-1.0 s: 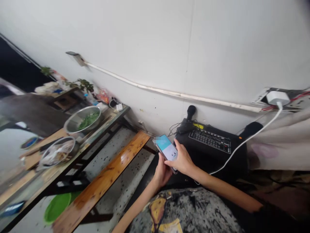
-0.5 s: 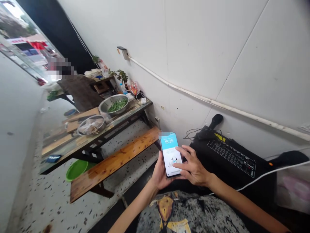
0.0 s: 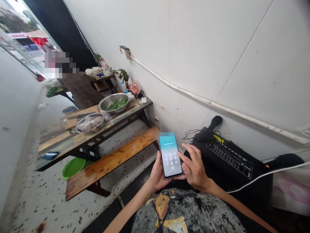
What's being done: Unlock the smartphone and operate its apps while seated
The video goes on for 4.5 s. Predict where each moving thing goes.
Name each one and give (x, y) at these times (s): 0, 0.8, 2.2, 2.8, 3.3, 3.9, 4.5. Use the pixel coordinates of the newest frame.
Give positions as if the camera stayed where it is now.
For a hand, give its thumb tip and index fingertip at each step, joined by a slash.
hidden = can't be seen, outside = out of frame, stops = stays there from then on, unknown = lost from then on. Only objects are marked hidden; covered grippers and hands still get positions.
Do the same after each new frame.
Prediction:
right hand: (184, 164)/(178, 152) (182, 171)/(178, 158) (185, 176)/(180, 165) (183, 194)/(179, 185) (180, 180)/(179, 160) (187, 181)/(181, 174) (180, 164)/(180, 148)

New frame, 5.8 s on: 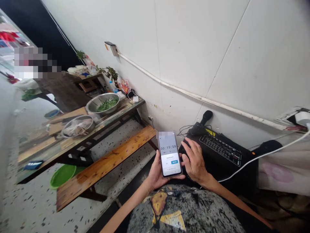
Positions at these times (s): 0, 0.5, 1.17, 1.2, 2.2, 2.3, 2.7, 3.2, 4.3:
right hand: (185, 154)/(182, 143) (183, 161)/(179, 149) (186, 174)/(179, 170) (185, 175)/(179, 170) (187, 177)/(181, 168) (187, 177)/(181, 170) (188, 176)/(182, 170) (183, 172)/(179, 164) (184, 170)/(179, 160)

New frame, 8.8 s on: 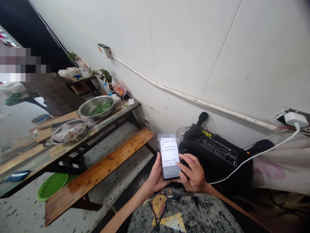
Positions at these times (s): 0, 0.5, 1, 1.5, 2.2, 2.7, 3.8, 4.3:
smartphone: (170, 157) (170, 156) (168, 156) (169, 157) (168, 157) (168, 157) (169, 157) (178, 154)
left hand: (161, 152)/(178, 155) (161, 152)/(177, 155) (160, 152)/(176, 156) (160, 153)/(177, 156) (160, 153)/(176, 157) (159, 153)/(176, 157) (160, 153)/(176, 156) (172, 151)/(184, 154)
right hand: (182, 173)/(178, 164) (181, 171)/(177, 163) (179, 169)/(175, 162) (181, 169)/(177, 162) (179, 171)/(175, 165) (180, 170)/(176, 164) (180, 170)/(176, 162) (176, 169)/(182, 153)

